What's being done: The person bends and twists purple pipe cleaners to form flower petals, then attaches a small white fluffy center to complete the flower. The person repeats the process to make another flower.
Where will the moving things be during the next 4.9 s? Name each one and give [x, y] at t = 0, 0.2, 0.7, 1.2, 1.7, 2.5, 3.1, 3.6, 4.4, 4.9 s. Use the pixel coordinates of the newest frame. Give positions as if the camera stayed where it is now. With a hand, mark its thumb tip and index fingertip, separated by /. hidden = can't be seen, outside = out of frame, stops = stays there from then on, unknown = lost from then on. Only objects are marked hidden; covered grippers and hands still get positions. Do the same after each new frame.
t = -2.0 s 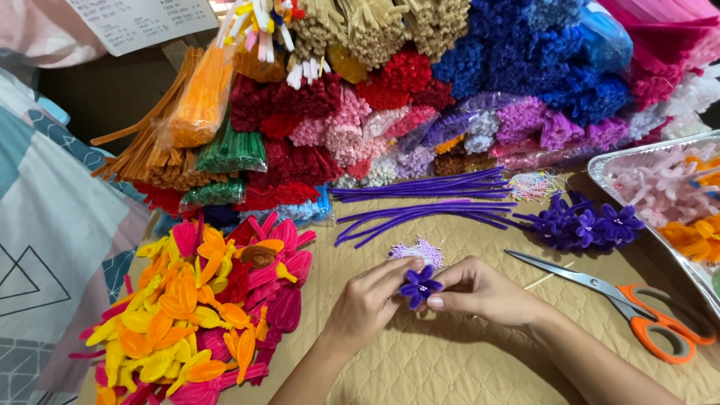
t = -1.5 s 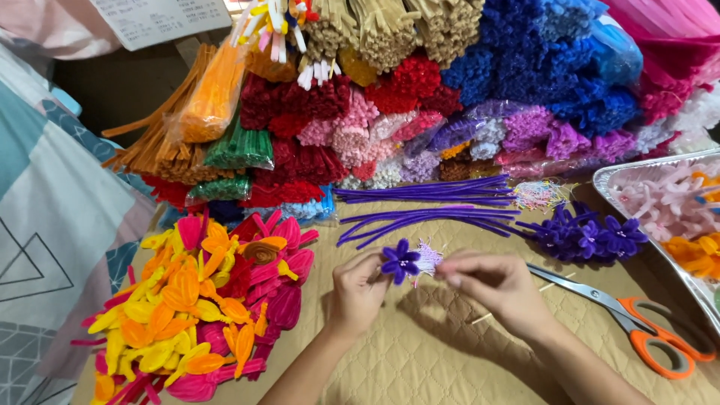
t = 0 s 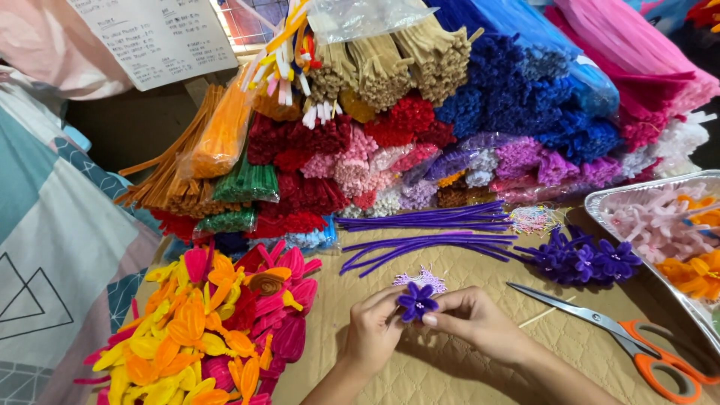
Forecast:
purple pipe cleaner flower with white center: [417, 303] [416, 299] [415, 293] [420, 306] [422, 307] [418, 304] [620, 248] hidden hidden hidden
purple pipe cleaner: hidden hidden hidden hidden hidden hidden hidden hidden [430, 217] [430, 271]
left hand: [416, 308]/[416, 292] [415, 306]/[413, 300] [413, 304]/[417, 304] [411, 312]/[421, 291] [422, 315]/[428, 307] [422, 309]/[425, 289] [420, 310]/[421, 294] [401, 298]/[404, 281] [388, 293]/[389, 279] [360, 260]/[358, 245]
right hand: [423, 323]/[417, 326] [421, 322]/[418, 326] [421, 317]/[417, 320] [431, 324]/[424, 329] [432, 328]/[427, 333] [434, 313]/[430, 316] [646, 244]/[644, 236] [584, 220]/[581, 215] [427, 219]/[433, 227] [444, 275]/[441, 292]

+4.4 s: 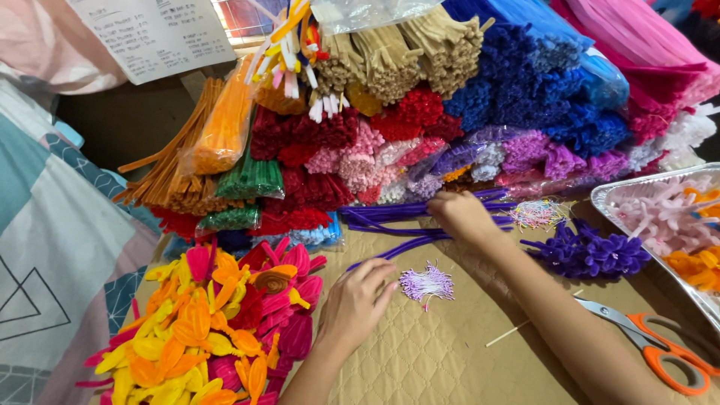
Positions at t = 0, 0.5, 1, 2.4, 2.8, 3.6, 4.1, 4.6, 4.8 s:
purple pipe cleaner: [433, 209] [438, 262] [445, 274] [456, 281] [451, 265] [443, 235] [434, 225] stops
left hand: [394, 285]/[395, 271] [367, 253]/[364, 238] [383, 258]/[385, 246] [438, 244]/[429, 255] [449, 229]/[450, 230] [428, 248]/[433, 242] [429, 242]/[430, 233] [438, 242]/[434, 235] [438, 244]/[435, 236]
right hand: [430, 212]/[436, 219] [452, 266]/[448, 283] [452, 276]/[453, 293] [441, 264]/[439, 265] [451, 243]/[452, 246] [432, 245]/[436, 247] [435, 239]/[439, 231] [441, 248]/[443, 238] [437, 252]/[444, 243]

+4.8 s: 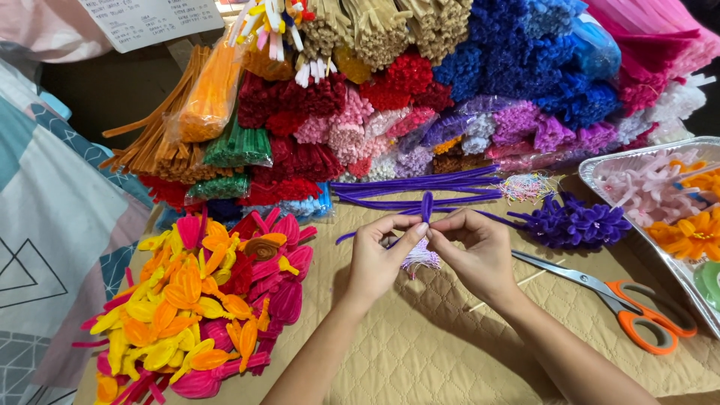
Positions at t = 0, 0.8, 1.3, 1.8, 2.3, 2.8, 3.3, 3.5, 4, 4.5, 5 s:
purple pipe cleaner: [426, 211] [437, 310] [429, 310] [442, 300] [434, 307] [457, 272] [432, 250] [422, 252] [431, 299] [438, 313] [436, 300]
left hand: [427, 227]/[424, 219] [438, 308]/[437, 310] [445, 320]/[438, 314] [444, 305]/[436, 307] [450, 314]/[441, 315] [449, 277]/[447, 271] [427, 266]/[431, 248] [423, 257]/[426, 262] [434, 310]/[429, 322] [439, 327]/[430, 338] [438, 313]/[429, 321]
right hand: [426, 235]/[434, 226] [465, 309]/[443, 297] [454, 311]/[458, 318] [453, 308]/[442, 299] [457, 307]/[463, 313] [459, 271]/[434, 246] [442, 264]/[444, 257] [436, 268]/[438, 255] [469, 300]/[446, 293] [471, 301]/[448, 292] [443, 290]/[438, 291]

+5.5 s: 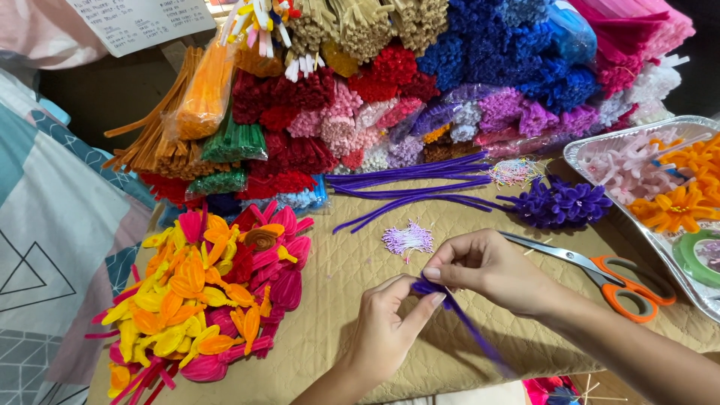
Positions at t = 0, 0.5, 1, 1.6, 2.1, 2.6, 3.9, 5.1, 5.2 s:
purple pipe cleaner: [432, 290] [430, 295] [420, 308] [417, 314] [418, 329] [434, 320] [430, 295] [416, 260] [414, 257]
left hand: [439, 296]/[437, 291] [439, 307]/[439, 305] [422, 321]/[418, 326] [425, 332]/[415, 337] [420, 347]/[419, 362] [430, 318]/[419, 316] [442, 305]/[441, 307] [423, 269]/[426, 261] [422, 264]/[424, 259]
right hand: [426, 273]/[425, 281] [438, 275]/[424, 268] [439, 302]/[427, 311] [428, 328]/[428, 319] [437, 348]/[421, 334] [430, 302]/[447, 321] [428, 279]/[431, 293] [433, 271]/[427, 269] [435, 269]/[430, 256]

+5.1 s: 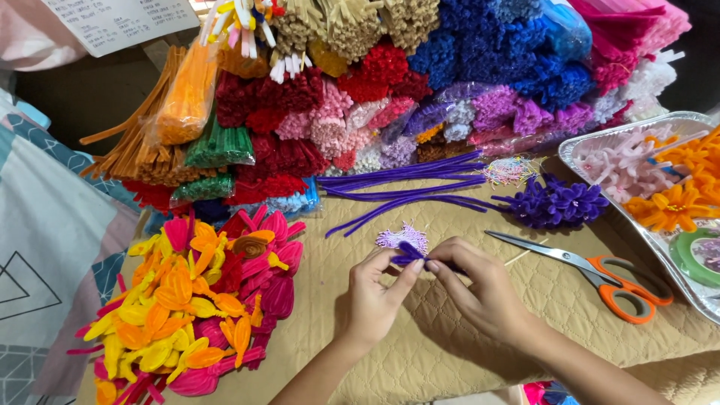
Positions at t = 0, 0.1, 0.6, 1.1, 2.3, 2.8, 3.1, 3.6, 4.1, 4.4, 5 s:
purple pipe cleaner: [413, 255] [411, 253] [415, 255] [418, 280] [395, 246] [392, 257] [398, 279] [398, 279] [398, 272] [406, 271] [391, 261]
left hand: [420, 265]/[423, 257] [419, 260]/[420, 254] [420, 268]/[416, 270] [424, 290]/[422, 289] [403, 252]/[402, 251] [400, 270]/[404, 269] [403, 291]/[401, 295] [403, 294]/[404, 296] [407, 283]/[405, 287] [415, 278]/[411, 278] [403, 268]/[405, 266]
right hand: [430, 267]/[424, 264] [432, 264]/[427, 252] [426, 244]/[414, 229] [424, 267]/[414, 267] [403, 260]/[402, 255] [408, 267]/[405, 258] [421, 268]/[414, 258] [416, 263]/[413, 250] [408, 259]/[407, 256] [410, 262]/[409, 262] [423, 255]/[404, 228]

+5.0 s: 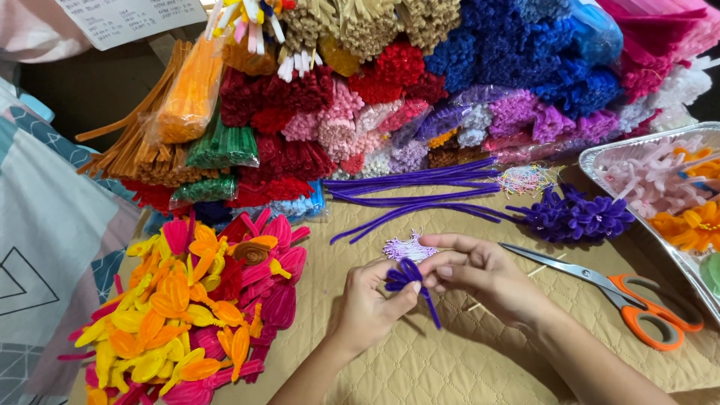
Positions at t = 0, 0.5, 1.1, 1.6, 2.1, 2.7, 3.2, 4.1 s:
purple pipe cleaner: [407, 277] [408, 263] [409, 283] [405, 307] [413, 303] [413, 272] [418, 277] [418, 270]
left hand: [420, 285]/[422, 283] [416, 273]/[418, 265] [415, 298]/[413, 300] [416, 318]/[410, 325] [414, 316]/[410, 322] [415, 286]/[420, 286] [422, 289]/[427, 285] [427, 282]/[426, 288]
right hand: [441, 272]/[421, 242] [428, 281]/[417, 271] [431, 303]/[415, 275] [421, 321]/[416, 312] [422, 318]/[421, 310] [431, 274]/[427, 241] stops

